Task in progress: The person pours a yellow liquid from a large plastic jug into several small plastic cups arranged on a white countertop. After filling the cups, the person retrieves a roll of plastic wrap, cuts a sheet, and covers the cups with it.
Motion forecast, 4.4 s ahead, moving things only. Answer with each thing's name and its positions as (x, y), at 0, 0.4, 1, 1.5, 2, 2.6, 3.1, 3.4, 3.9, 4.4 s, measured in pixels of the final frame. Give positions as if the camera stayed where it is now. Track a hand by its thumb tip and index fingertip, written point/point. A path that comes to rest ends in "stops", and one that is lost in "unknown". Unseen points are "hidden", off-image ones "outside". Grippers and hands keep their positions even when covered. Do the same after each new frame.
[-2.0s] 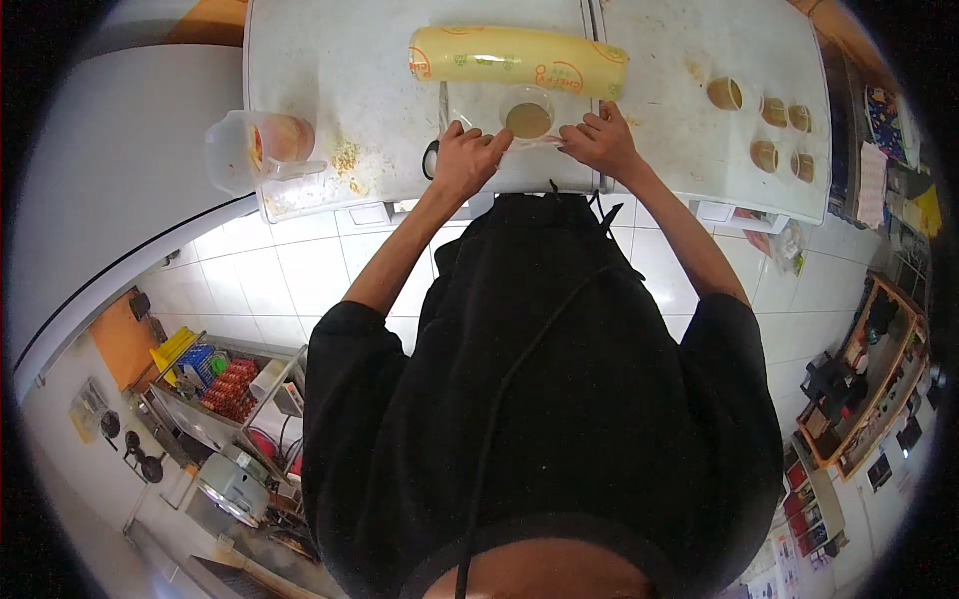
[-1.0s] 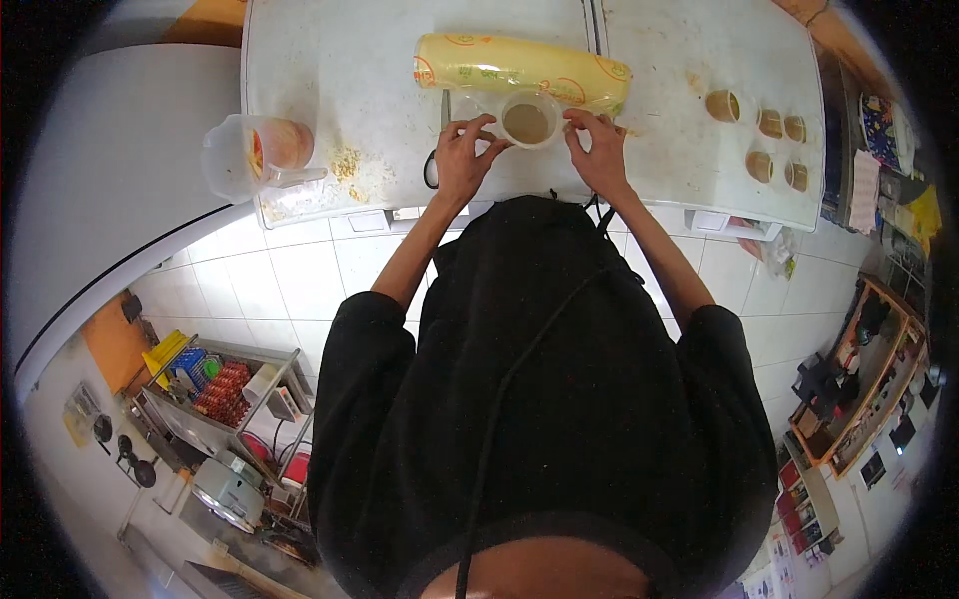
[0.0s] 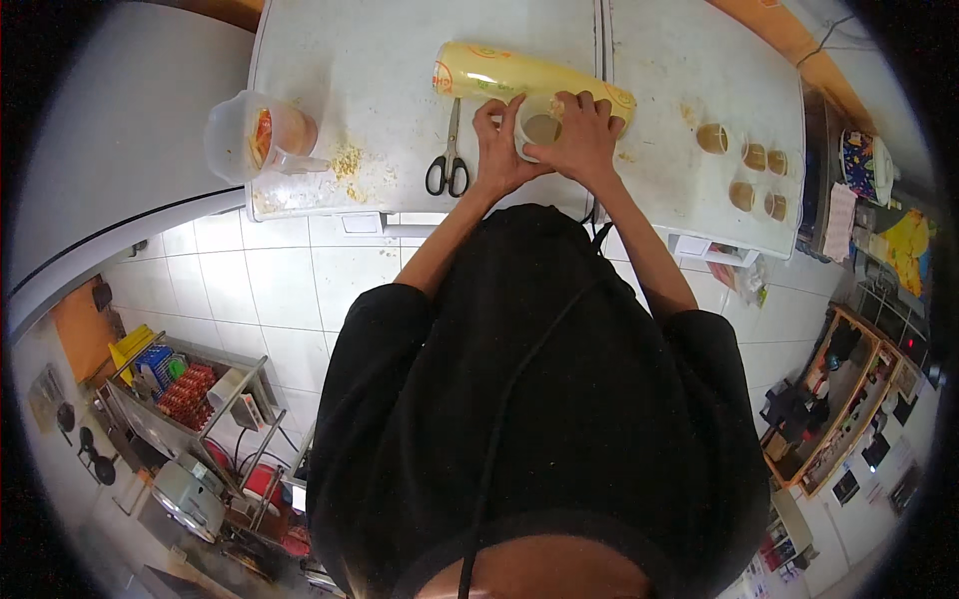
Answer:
black-handled scissors: (451, 151) (451, 151) (451, 151) (451, 151) (451, 151) (453, 178) (678, 176) (661, 113) (588, 72) (477, 66)
small plastic cup of yellow liquid: (541, 127) (551, 114) (564, 85) (583, 75) (566, 76) (558, 70) (564, 66) (562, 65) (552, 58) outside
left hand: (553, 162)/(520, 97) (565, 140)/(535, 71) (583, 108)/(552, 56) (591, 113)/(568, 40) (570, 111)/(578, 49) (559, 106)/(584, 43) (554, 105)/(590, 44) (552, 104)/(589, 44) (540, 96)/(577, 32) (551, 20)/outside
right hand: (540, 149)/(563, 95) (536, 138)/(568, 83) (553, 112)/(585, 44) (557, 98)/(595, 55) (524, 148)/(560, 135) (457, 197)/(465, 192) (693, 204)/(706, 183) (665, 149)/(692, 112) (597, 100)/(619, 80) (506, 94)/(519, 69)

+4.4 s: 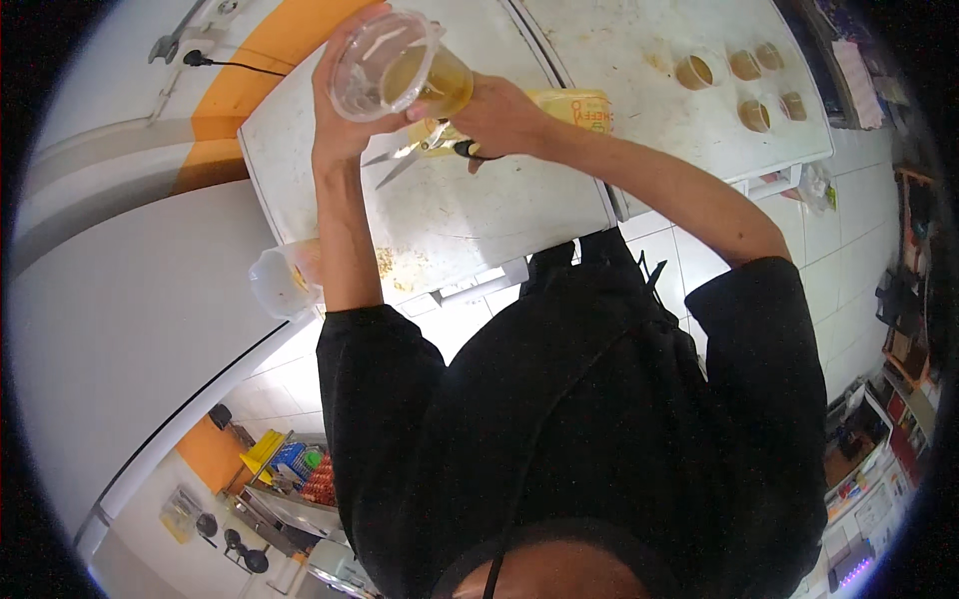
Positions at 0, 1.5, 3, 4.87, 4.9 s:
yellow roll of plastic wrap: (509, 118) (517, 126) (581, 67) (614, 51) (616, 53)
black-handled scissors: (429, 145) (510, 205) stops
small plastic cup of yellow liquid: (399, 70) (377, 178) stops
left hand: (428, 101)/(385, 10) (531, 127)/(521, 106) (590, 48)/(582, 40) (534, 58)/(532, 63) (534, 57)/(532, 64)
right hand: (471, 151)/(469, 123) (568, 100)/(570, 69) (604, 40)/(599, 31) (659, 14)/(655, 9) (659, 13)/(655, 8)

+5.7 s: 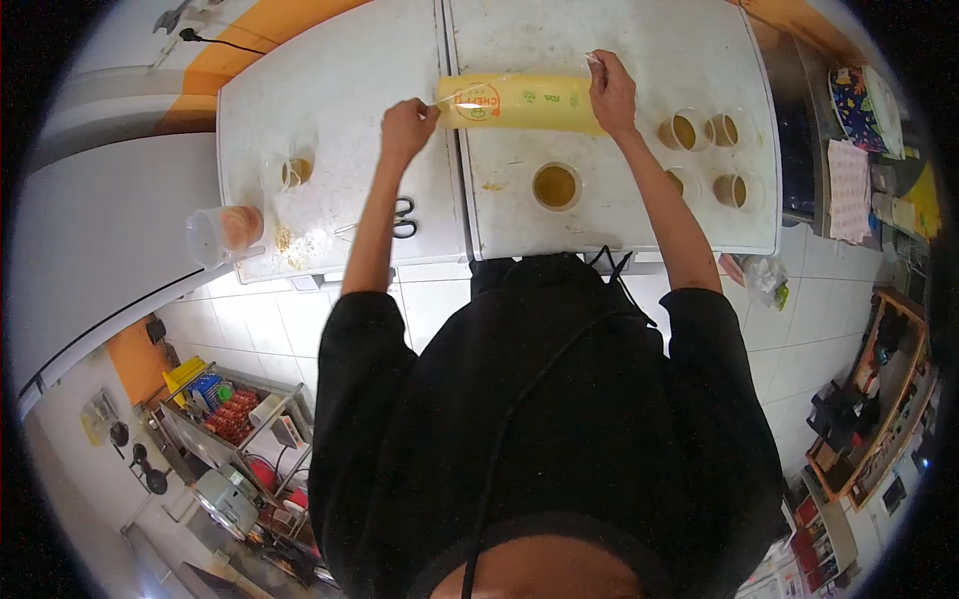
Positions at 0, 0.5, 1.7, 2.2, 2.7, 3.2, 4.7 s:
yellow roll of plastic wrap: (530, 102) (542, 102) (533, 116) (534, 133) (535, 138) (536, 141) (539, 148)
left hand: (435, 109)/(428, 108) (443, 76)/(425, 100) (394, 48)/(388, 60) (408, 109)/(399, 117) (438, 174)/(419, 188) (501, 234)/(470, 246) (532, 214)/(519, 204)
right hand: (593, 64)/(594, 55) (593, 56)/(594, 48) (624, 36)/(618, 27) (646, 91)/(638, 79) (650, 155)/(643, 140) (625, 219)/(626, 210) (592, 210)/(592, 197)

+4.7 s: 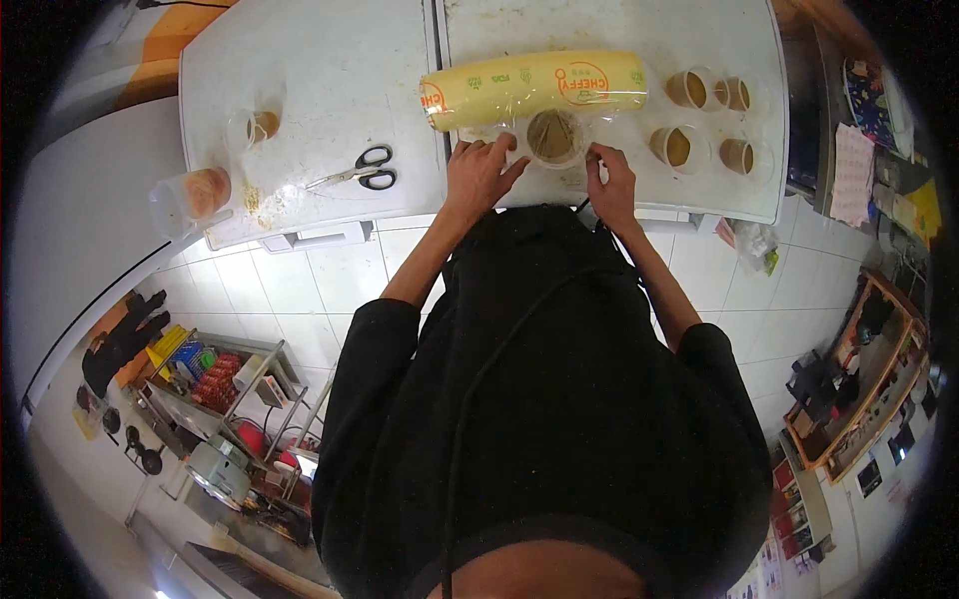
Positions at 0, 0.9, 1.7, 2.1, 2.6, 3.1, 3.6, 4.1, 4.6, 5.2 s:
black-handled scissors: (352, 174) (352, 174) (352, 174) (352, 174) (352, 174) (348, 171) (578, 208) (670, 76) (597, 62) (466, 67)
small plastic cup of yellow liquid: (553, 136) (546, 131) (551, 105) (550, 90) (561, 87) (542, 83) (527, 62) (537, 70) (516, 62) (457, 14)
left hand: (524, 164)/(510, 152) (531, 174)/(508, 123) (572, 138)/(556, 74) (579, 123)/(556, 57) (584, 137)/(569, 50) (570, 126)/(564, 47) (550, 96)/(543, 26) (542, 101)/(535, 29) (533, 89)/(510, 15) (484, 38)/outside
right hand: (589, 161)/(590, 148) (537, 154)/(576, 98) (542, 124)/(572, 65) (523, 118)/(596, 29) (439, 200)/(433, 182) (364, 172)/(365, 168) (595, 221)/(594, 213) (697, 106)/(708, 72) (623, 94)/(633, 48) (484, 81)/(492, 53)

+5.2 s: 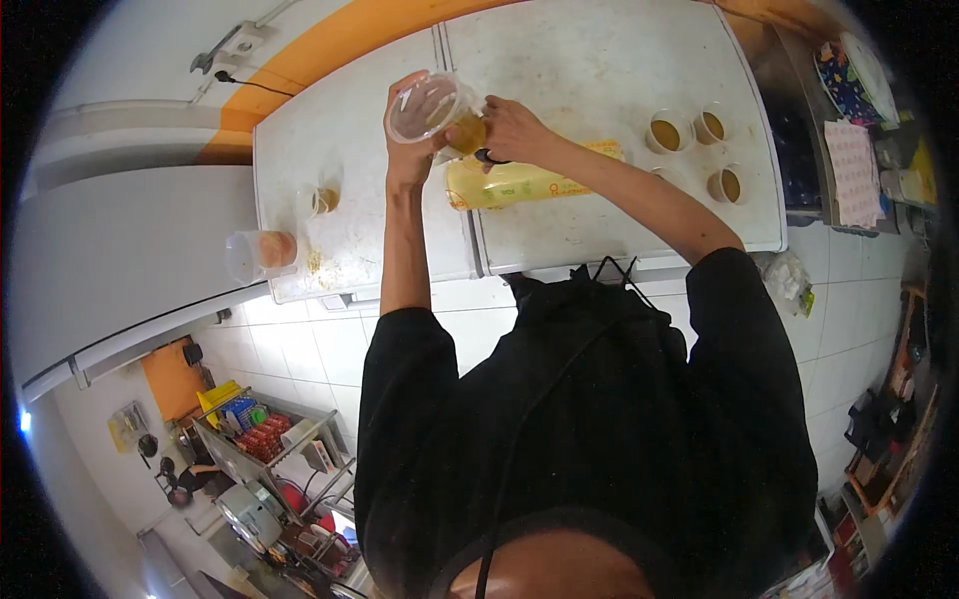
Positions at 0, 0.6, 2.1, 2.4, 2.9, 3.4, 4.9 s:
yellow roll of plastic wrap: (535, 174) (535, 174) (538, 158) (547, 124) (542, 126) (545, 121) (549, 162)
black-handled scissors: (470, 153) (386, 188) stops
small plastic cup of yellow liquid: (436, 114) (308, 210) (344, 239) stops
small plastic cup of yellow liquid: (659, 180) (659, 180) (649, 202) (585, 218) (552, 217) stops
left hand: (462, 128)/(424, 75) (334, 209)/(289, 189) (552, 182)/(547, 133) (555, 148)/(554, 98) (551, 151)/(550, 99) (489, 143)/(489, 133) (456, 120)/(445, 113)
right hand: (490, 163)/(492, 139) (405, 199)/(408, 189) (639, 221)/(663, 173) (585, 243)/(583, 188) (574, 139)/(578, 109) (582, 110)/(578, 102) (586, 99)/(590, 93)

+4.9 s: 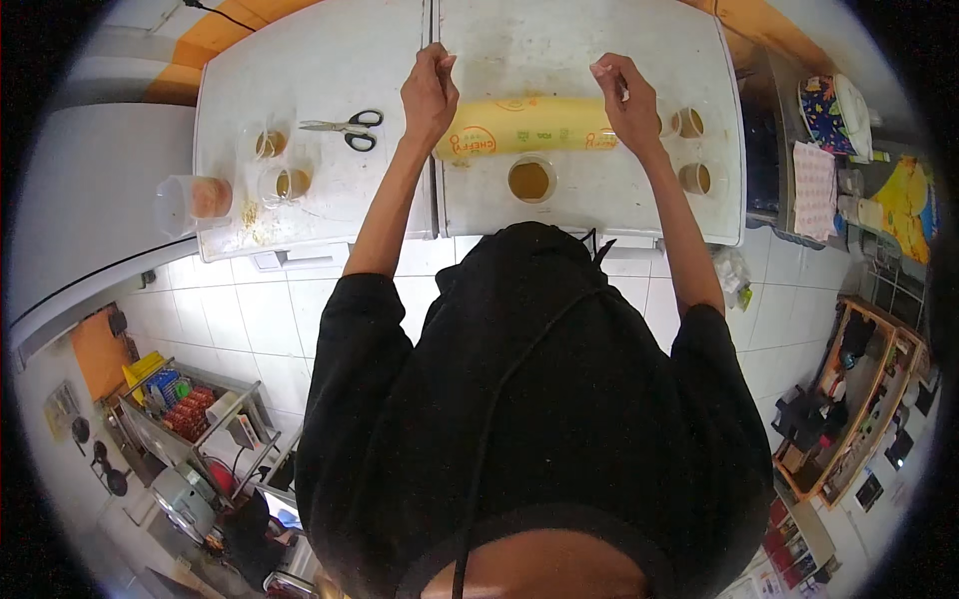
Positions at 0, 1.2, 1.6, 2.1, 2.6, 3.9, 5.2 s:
small plastic cup of yellow liquid: (530, 180) (530, 180) (530, 180) (530, 180) (529, 180) (530, 157) (535, 174)
left hand: (448, 64)/(440, 54) (461, 241)/(476, 234) (479, 228)/(481, 219) (495, 183)/(496, 186) (498, 170)/(493, 176) (560, 184)/(526, 128) (586, 181)/(551, 138)
right hand: (596, 70)/(601, 66) (582, 230)/(584, 225) (571, 217)/(573, 209) (565, 189)/(567, 180) (566, 173)/(563, 175) (520, 183)/(556, 136) (363, 135)/(369, 119)

